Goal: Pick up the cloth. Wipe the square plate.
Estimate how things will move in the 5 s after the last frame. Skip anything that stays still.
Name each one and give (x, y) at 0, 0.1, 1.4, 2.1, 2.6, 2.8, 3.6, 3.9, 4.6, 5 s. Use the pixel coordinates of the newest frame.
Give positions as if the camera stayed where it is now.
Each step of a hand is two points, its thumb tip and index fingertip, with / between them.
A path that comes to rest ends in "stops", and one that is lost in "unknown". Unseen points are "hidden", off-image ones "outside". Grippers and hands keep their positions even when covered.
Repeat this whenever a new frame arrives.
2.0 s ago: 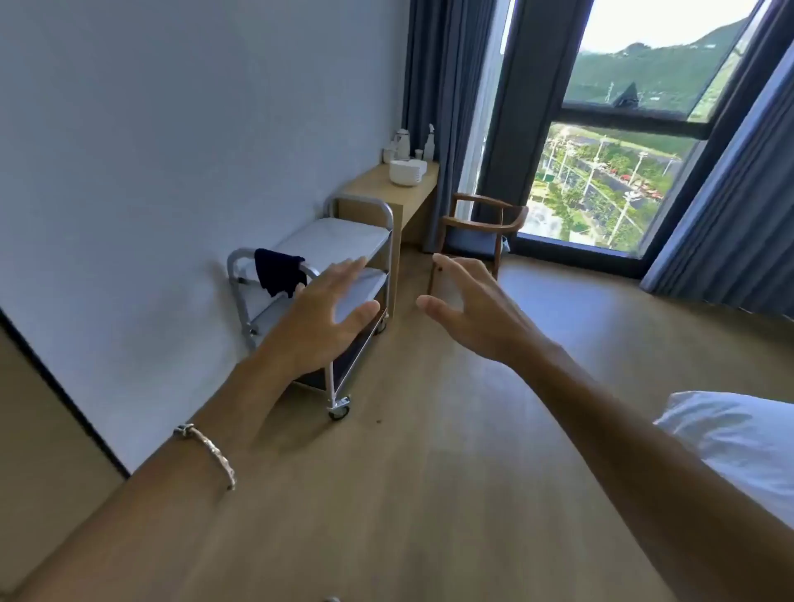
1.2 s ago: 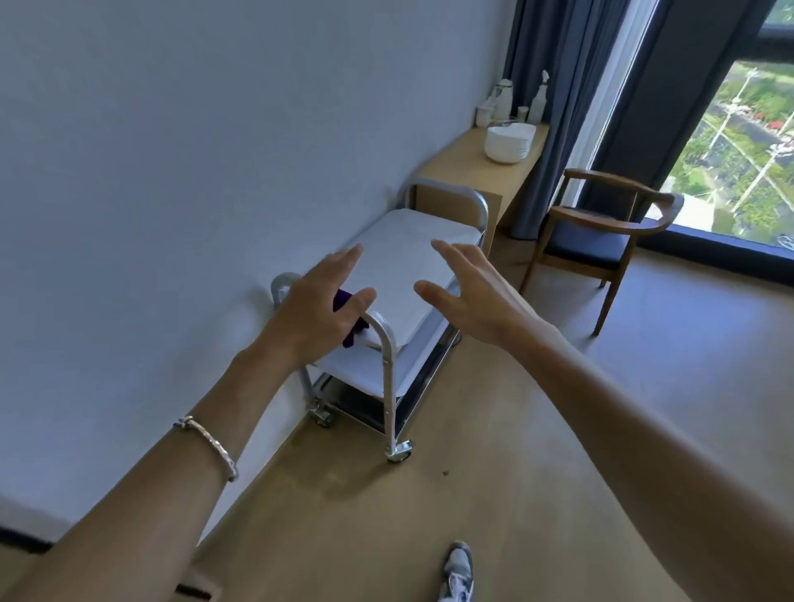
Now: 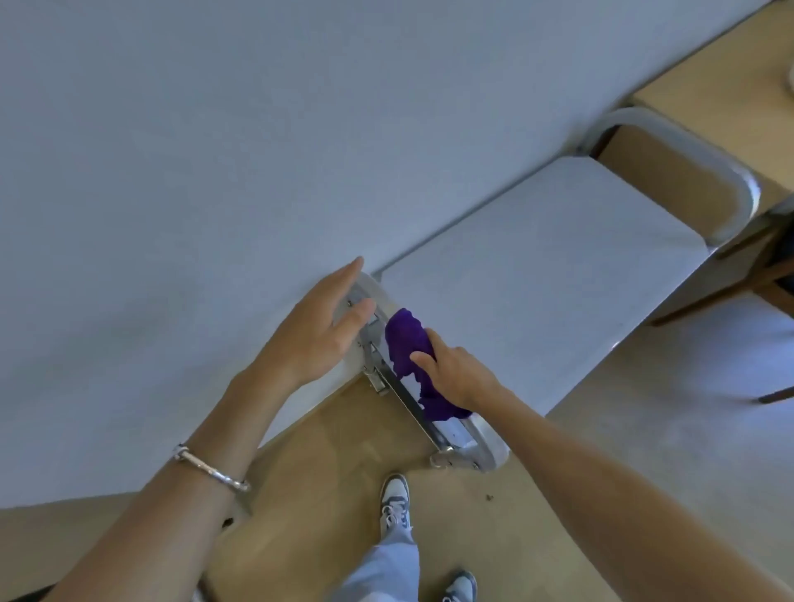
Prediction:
purple cloth: (416, 361) (423, 361) outside outside outside outside outside outside outside outside
left hand: (372, 298)/(366, 251) (401, 274)/(396, 229) outside outside outside outside outside outside outside outside
right hand: (415, 349)/(422, 338) (433, 337)/(436, 341) outside outside outside outside outside outside outside outside

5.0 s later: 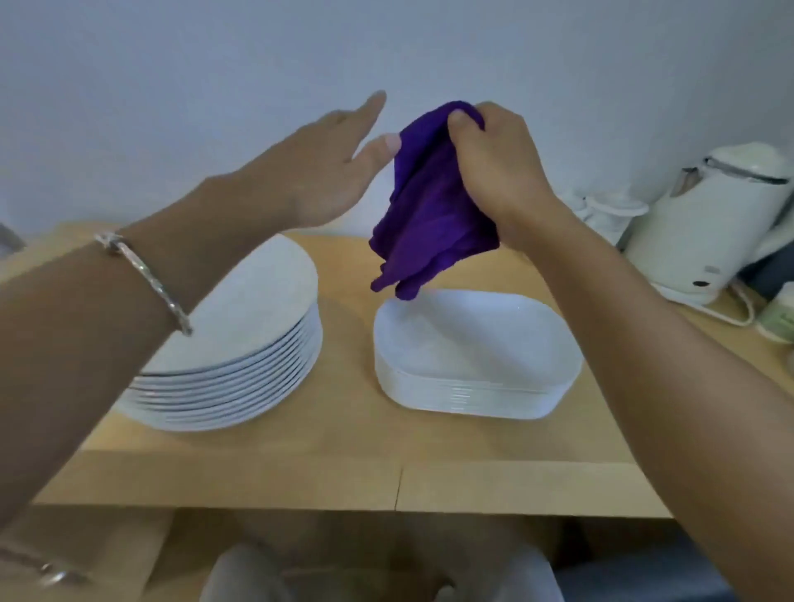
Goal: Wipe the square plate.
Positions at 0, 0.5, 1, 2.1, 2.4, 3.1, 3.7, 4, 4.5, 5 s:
purple cloth: (431, 202) (540, 324) (487, 332) (460, 352) (491, 321) (471, 333) (495, 326) (457, 340) (445, 339) (435, 346)
left hand: (396, 131)/(385, 82) (445, 253)/(431, 200) (410, 307)/(391, 263) (433, 316)/(413, 256) (425, 316)/(404, 263) (408, 307)/(400, 266) (417, 309)/(403, 267) (424, 307)/(402, 265) (433, 307)/(402, 265) (421, 311)/(395, 264)
right hand: (459, 106)/(446, 132) (577, 248)/(572, 271) (452, 309)/(471, 267) (442, 352)/(416, 312) (477, 316)/(490, 270) (443, 330)/(446, 293) (484, 311)/(494, 289) (446, 317)/(440, 296) (430, 320)/(422, 296) (411, 339)/(397, 329)

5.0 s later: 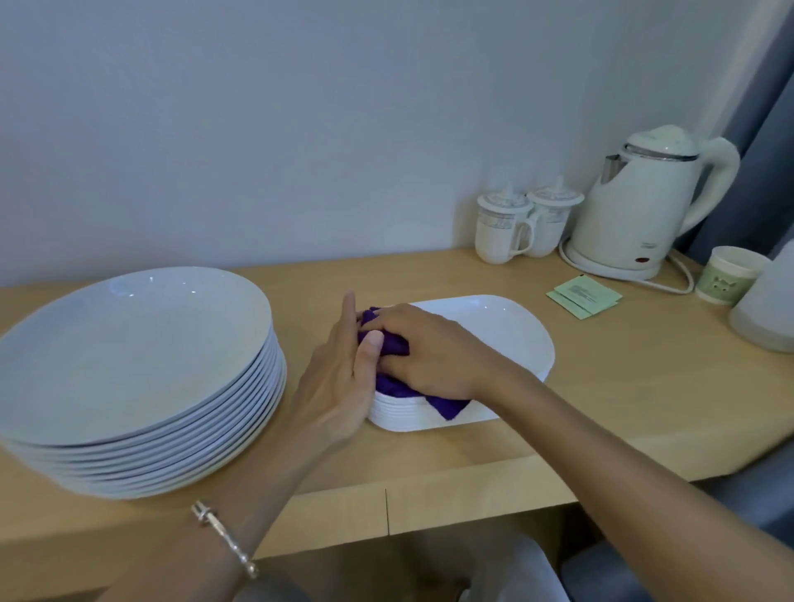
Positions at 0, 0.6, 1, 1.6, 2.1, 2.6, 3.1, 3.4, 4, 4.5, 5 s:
purple cloth: (399, 360) (406, 363) (490, 336) (442, 338) (392, 348) (391, 353) (508, 250) (516, 217) (437, 320) (449, 307) (448, 296)
white square plate: (459, 345) (459, 345) (459, 345) (459, 345) (459, 345) (459, 345) (464, 360) (442, 308) (446, 328) (437, 324) (431, 321)
left hand: (378, 328)/(349, 284) (396, 345)/(389, 306) (380, 352)/(382, 311) (330, 352)/(337, 313) (363, 344)/(377, 313) (389, 347)/(361, 300) (409, 397)/(417, 365) (354, 248)/(368, 269) (386, 316)/(361, 288) stops
right hand: (374, 356)/(359, 349) (386, 347)/(365, 336) (488, 317)/(472, 297) (440, 314)/(427, 295) (376, 335)/(369, 312) (377, 345)/(368, 324) (515, 189)/(507, 184) (531, 153)/(529, 135) (420, 306)/(416, 275) (427, 303)/(430, 292) (429, 287)/(428, 260)

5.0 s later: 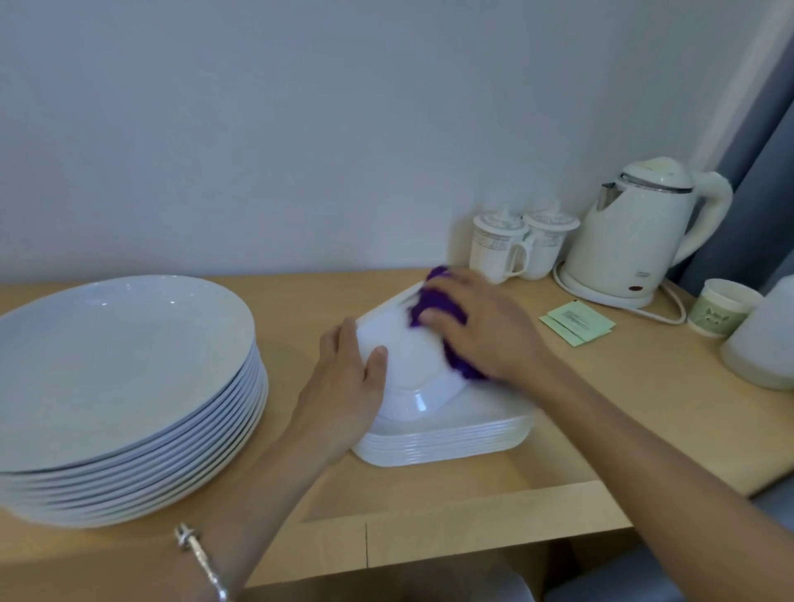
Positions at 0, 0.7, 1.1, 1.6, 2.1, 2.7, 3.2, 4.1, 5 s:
purple cloth: (440, 319) (419, 333) (418, 348) (421, 359) (445, 296) (456, 345) (474, 331) (444, 337) (439, 342)
white square plate: (422, 348) (433, 364) (448, 361) (440, 353) (414, 343) (413, 352) (425, 361) (418, 352) (422, 359)
left hand: (376, 339)/(349, 306) (379, 341)/(364, 316) (375, 340)/(367, 319) (376, 341)/(360, 314) (413, 404)/(402, 377) (406, 309)/(418, 297) (424, 368)/(371, 338) (443, 403)/(376, 303) (449, 388)/(379, 321)
right hand: (421, 309)/(421, 280) (374, 297)/(376, 296) (390, 321)/(382, 302) (400, 349)/(397, 325) (445, 276)/(439, 264) (441, 332)/(429, 309) (455, 311)/(441, 294) (424, 298)/(417, 279) (422, 316)/(422, 298)

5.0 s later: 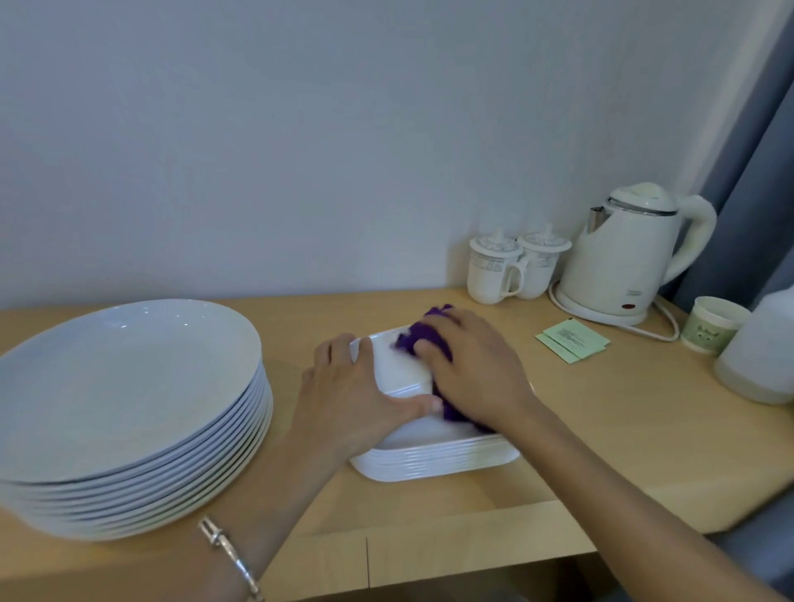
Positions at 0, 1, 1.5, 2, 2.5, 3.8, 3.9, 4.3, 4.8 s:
purple cloth: (435, 360) (422, 363) (441, 364) (447, 379) (442, 373) (462, 397) (469, 385) (393, 414) (366, 394)
white square plate: (419, 376) (429, 372) (403, 378) (421, 305) (422, 324) (393, 339) stops
left hand: (445, 403)/(379, 340) (440, 422)/(383, 316) (385, 309)/(360, 346) (377, 284)/(377, 286) (375, 346)/(385, 354) (414, 464)/(369, 333) (411, 462)/(363, 331) (409, 469)/(351, 328) (418, 474)/(361, 337)
right hand: (420, 335)/(419, 317) (410, 342)/(405, 314) (435, 341)/(431, 315) (436, 346)/(430, 333) (434, 349)/(428, 336) (443, 388)/(426, 379) (460, 362)/(451, 355) (370, 413)/(358, 416) (349, 386)/(350, 386)

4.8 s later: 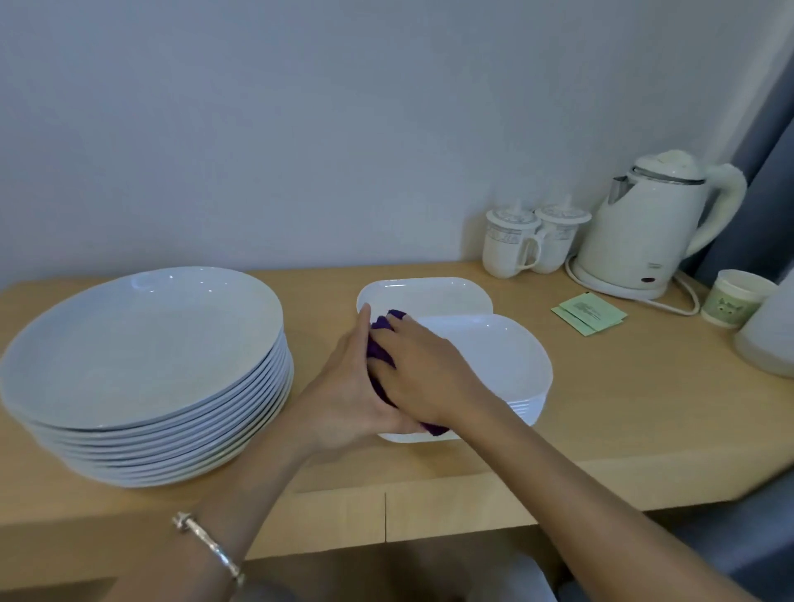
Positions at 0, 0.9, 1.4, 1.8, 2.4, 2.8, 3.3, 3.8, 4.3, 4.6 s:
purple cloth: (385, 360) (511, 360) (428, 385) (521, 317) (460, 313) (420, 324) (443, 330) (506, 305) (433, 325) (497, 296)
white square plate: (462, 361) (462, 361) (462, 361) (458, 372) (436, 350) (459, 351) (453, 351) (453, 343) (453, 350) (459, 346)
left hand: (436, 434)/(379, 304) (430, 428)/(392, 308) (424, 431)/(391, 316) (432, 430)/(410, 365) (387, 302)/(366, 306) (384, 332)/(370, 317) (389, 336)/(362, 307) (393, 333)/(376, 328) stops
right hand: (368, 351)/(369, 352) (488, 351)/(472, 345) (408, 382)/(389, 375) (515, 274)/(508, 258) (454, 276)/(442, 250) (407, 323)/(402, 313) (441, 317)/(431, 299) (500, 273)/(498, 267) (406, 286)/(410, 288) (483, 258)/(491, 276)

